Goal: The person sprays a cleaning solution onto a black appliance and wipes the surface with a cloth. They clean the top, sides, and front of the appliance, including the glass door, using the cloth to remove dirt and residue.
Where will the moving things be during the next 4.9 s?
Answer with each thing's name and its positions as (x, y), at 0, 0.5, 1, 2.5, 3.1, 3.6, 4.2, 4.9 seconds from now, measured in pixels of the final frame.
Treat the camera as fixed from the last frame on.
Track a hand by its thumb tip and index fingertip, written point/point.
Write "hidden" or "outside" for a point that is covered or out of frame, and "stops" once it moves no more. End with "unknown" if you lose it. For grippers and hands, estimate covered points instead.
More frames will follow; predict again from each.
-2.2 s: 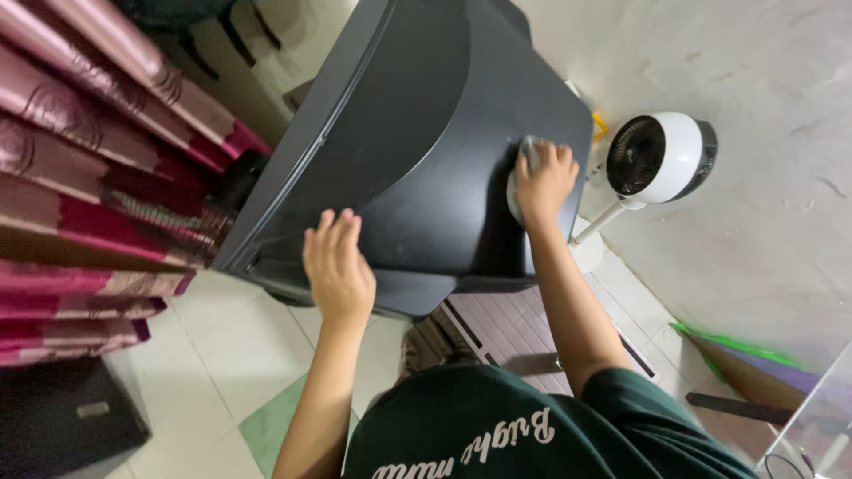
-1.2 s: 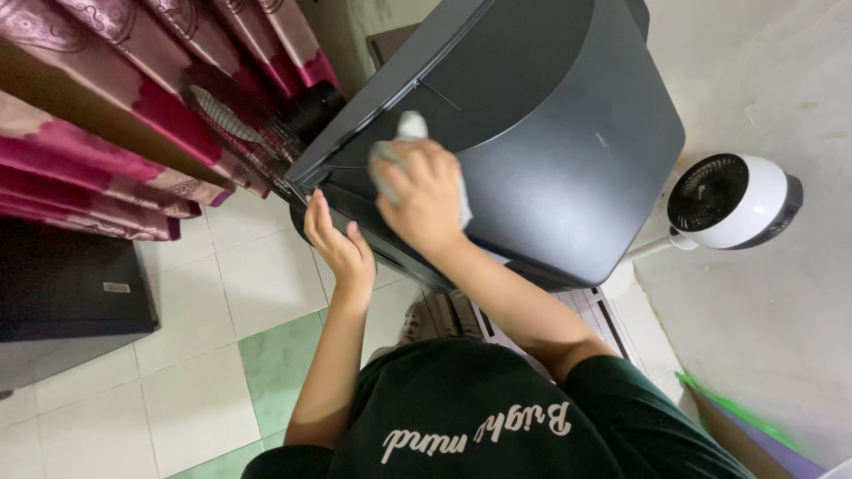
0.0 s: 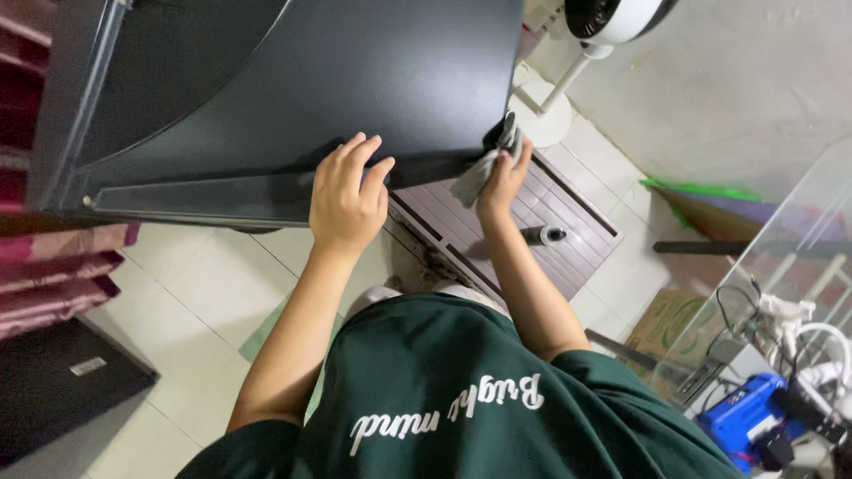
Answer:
light gray cleaning cloth: (487, 165) (501, 121) (478, 134) (476, 68) (457, 148) (446, 182) (478, 125) (470, 112)
left hand: (379, 175)/(387, 163) (372, 181)/(380, 169) (429, 138)/(439, 124) (466, 83)/(473, 55) (469, 82)/(482, 58) (414, 102)/(433, 73) (417, 119)/(426, 93) (406, 138)/(411, 112)
right hand: (507, 149)/(511, 134) (513, 105)/(515, 95) (485, 110)/(487, 101) (480, 63)/(474, 59) (467, 106)/(439, 107) (467, 145)/(438, 141) (479, 123)/(488, 108) (451, 139)/(456, 110)

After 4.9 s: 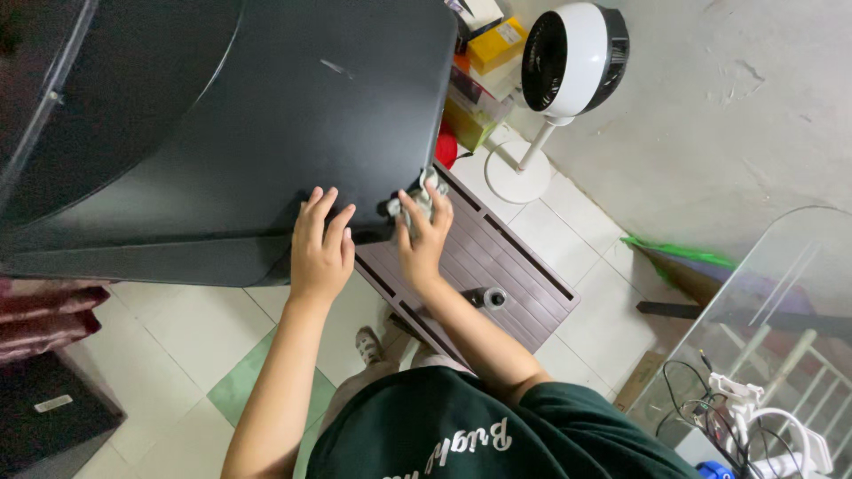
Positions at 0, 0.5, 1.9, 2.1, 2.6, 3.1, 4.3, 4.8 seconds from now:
dark gray CRT television: (220, 120) (220, 120) (282, 145) (295, 147) (302, 143) (285, 168) (214, 156) (244, 142)
light gray cleaning cloth: (417, 200) (358, 180) (235, 217) (354, 181) (245, 240) (323, 250) (385, 243) (327, 241)
left hand: (347, 230)/(351, 208) (250, 232)/(248, 214) (30, 249)/(63, 262) (64, 266)/(98, 276) (87, 294)/(154, 287) (54, 330)/(138, 291) (16, 262)/(101, 234) (122, 251)/(111, 208)
right hand: (400, 222)/(402, 199) (333, 210)/(329, 173) (247, 248)/(215, 212) (361, 203)/(367, 171) (258, 271)/(232, 236) (320, 272)/(323, 241) (387, 248)/(402, 242) (322, 240)/(345, 243)

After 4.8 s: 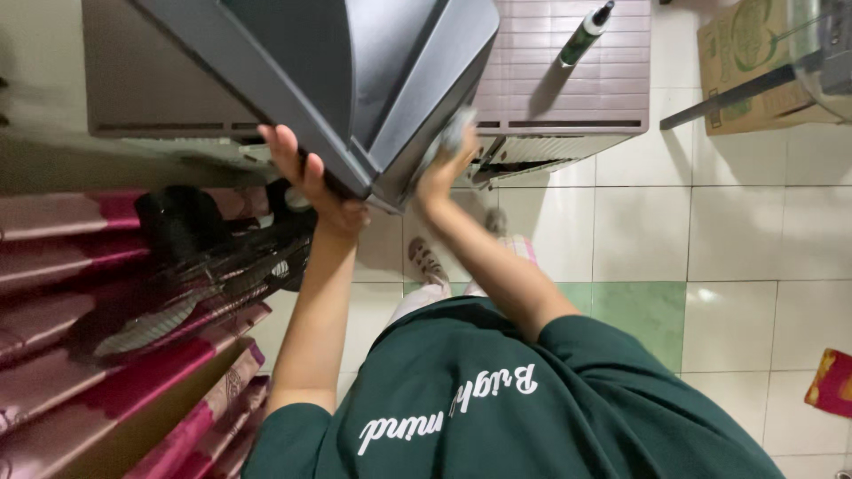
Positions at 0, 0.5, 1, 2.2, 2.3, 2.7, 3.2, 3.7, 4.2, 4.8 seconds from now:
dark gray CRT television: (339, 53) (384, 93) (391, 137) (138, 20) (172, 13) outside outside outside (177, 8) (296, 54)
light gray cleaning cloth: (450, 137) (419, 189) (448, 163) (474, 175) (522, 146) outside outside outside outside (445, 23)
left hand: (350, 207)/(319, 156) (402, 205)/(350, 170) (383, 205)/(375, 135) (125, 26)/(145, 38) (191, 30)/(175, 29) (321, 35)/outside (275, 56)/outside (102, 108)/outside (100, 120)/outside (294, 193)/(217, 158)
right hand: (446, 139)/(466, 125) (421, 186)/(435, 174) (447, 175)/(474, 134) (424, 219)/(469, 175) (462, 189)/(523, 137) outside outside outside (307, 53)/(314, 16) (416, 78)/(439, 50)

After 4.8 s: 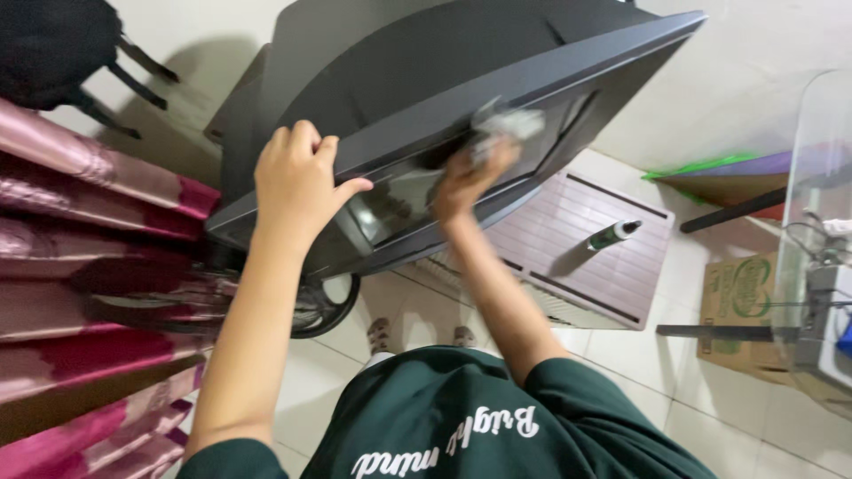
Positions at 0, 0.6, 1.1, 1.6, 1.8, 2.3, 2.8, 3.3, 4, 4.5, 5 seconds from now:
dark gray CRT television: (413, 106) (487, 98) (492, 107) (515, 82) (511, 91) (525, 113) (519, 125) (526, 103) (588, 101) (561, 118) (547, 109)
light gray cleaning cloth: (503, 129) (612, 92) (549, 113) (549, 105) (560, 78) (514, 170) (526, 215) (498, 233) (596, 142) (600, 135) (572, 128)
left hand: (367, 188)/(333, 145) (371, 206)/(337, 183) (440, 213)/(405, 206) (497, 201)/(466, 193) (512, 197)/(485, 196) (550, 186)/(543, 192) (556, 198)/(546, 179) (559, 201)/(540, 188) (650, 156)/(627, 157) (621, 248)/(616, 235) (587, 241)/(587, 220)
right hand: (471, 155)/(494, 143) (602, 98)/(625, 88) (533, 121)/(558, 106) (553, 106)/(564, 93) (560, 85)/(571, 69) (515, 172)/(524, 163) (508, 240)/(524, 215) (500, 230)/(501, 221) (594, 155)/(605, 120) (589, 137)/(603, 102) (557, 134)/(580, 89)

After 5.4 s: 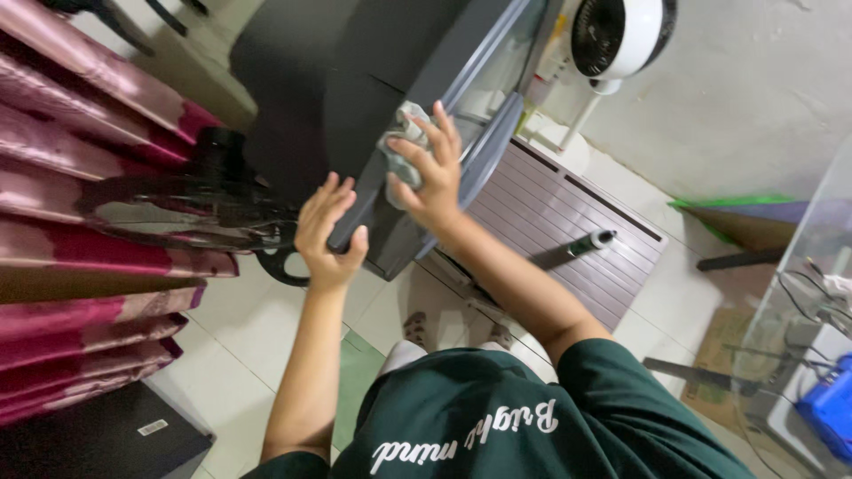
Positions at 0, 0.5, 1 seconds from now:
dark gray CRT television: (386, 100) (392, 76) (410, 73)
light gray cleaning cloth: (409, 146) (475, 54) (404, 142)
left hand: (364, 223)/(353, 194) (390, 195)/(371, 164) (398, 191)/(356, 190)
right hand: (394, 176)/(392, 146) (468, 60)/(466, 31) (388, 166)/(376, 138)

